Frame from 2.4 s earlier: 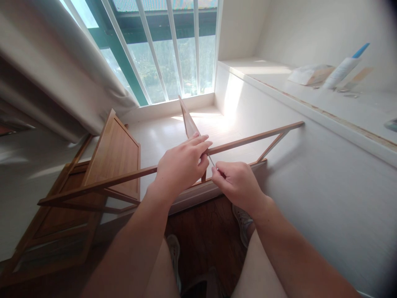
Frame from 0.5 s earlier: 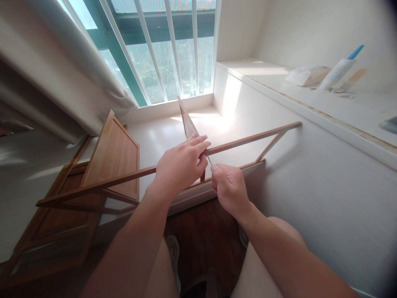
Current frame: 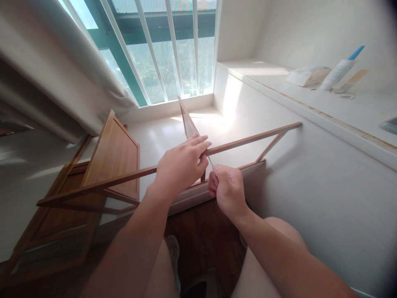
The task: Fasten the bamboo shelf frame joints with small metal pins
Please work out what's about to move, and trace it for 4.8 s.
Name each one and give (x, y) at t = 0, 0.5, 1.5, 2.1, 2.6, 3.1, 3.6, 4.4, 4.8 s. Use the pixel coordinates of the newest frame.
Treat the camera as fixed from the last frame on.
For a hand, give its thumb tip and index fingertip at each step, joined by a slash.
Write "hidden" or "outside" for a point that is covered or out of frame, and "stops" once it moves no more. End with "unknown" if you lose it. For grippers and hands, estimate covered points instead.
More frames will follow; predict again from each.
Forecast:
right hand: (216, 166)/(220, 187) (214, 166)/(218, 187) (212, 169)/(221, 185) (216, 168)/(228, 180) (215, 171)/(226, 180) (214, 169)/(226, 180) (214, 167)/(225, 181) (221, 160)/(224, 178) (223, 162)/(219, 175)

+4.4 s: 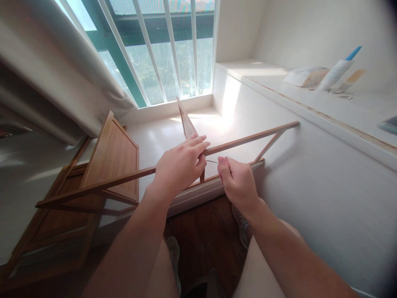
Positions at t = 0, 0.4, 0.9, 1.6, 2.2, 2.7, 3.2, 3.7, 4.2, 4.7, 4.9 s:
small metal hex key: (215, 161) (216, 159) (213, 159) (212, 161) (212, 161) (211, 160) (210, 159) (209, 157) (208, 158) (208, 157) (213, 157)
right hand: (220, 161)/(223, 179) (222, 162)/(218, 175) (218, 162)/(213, 171) (217, 160)/(210, 184) (217, 160)/(210, 182) (216, 160)/(210, 184) (213, 160)/(209, 182) (210, 159)/(212, 170) (208, 163)/(215, 170) (208, 163)/(219, 167) (212, 160)/(219, 167)

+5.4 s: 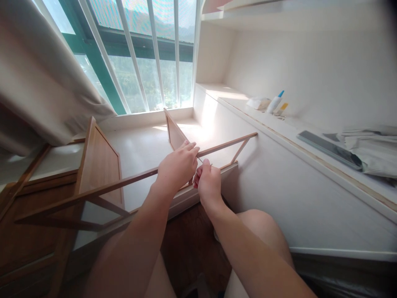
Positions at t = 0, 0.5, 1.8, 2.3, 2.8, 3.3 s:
small metal hex key: (202, 162) (202, 160) (205, 159) (202, 161) (216, 176) (215, 186)
right hand: (206, 159)/(201, 176) (204, 158)/(200, 179) (206, 163)/(209, 174) (205, 161)/(206, 179) (220, 178)/(221, 193) (218, 187)/(218, 199)

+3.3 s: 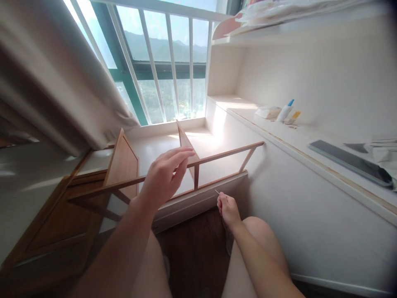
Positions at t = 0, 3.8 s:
right hand: (220, 193)/(220, 206) (186, 226)/(184, 233)

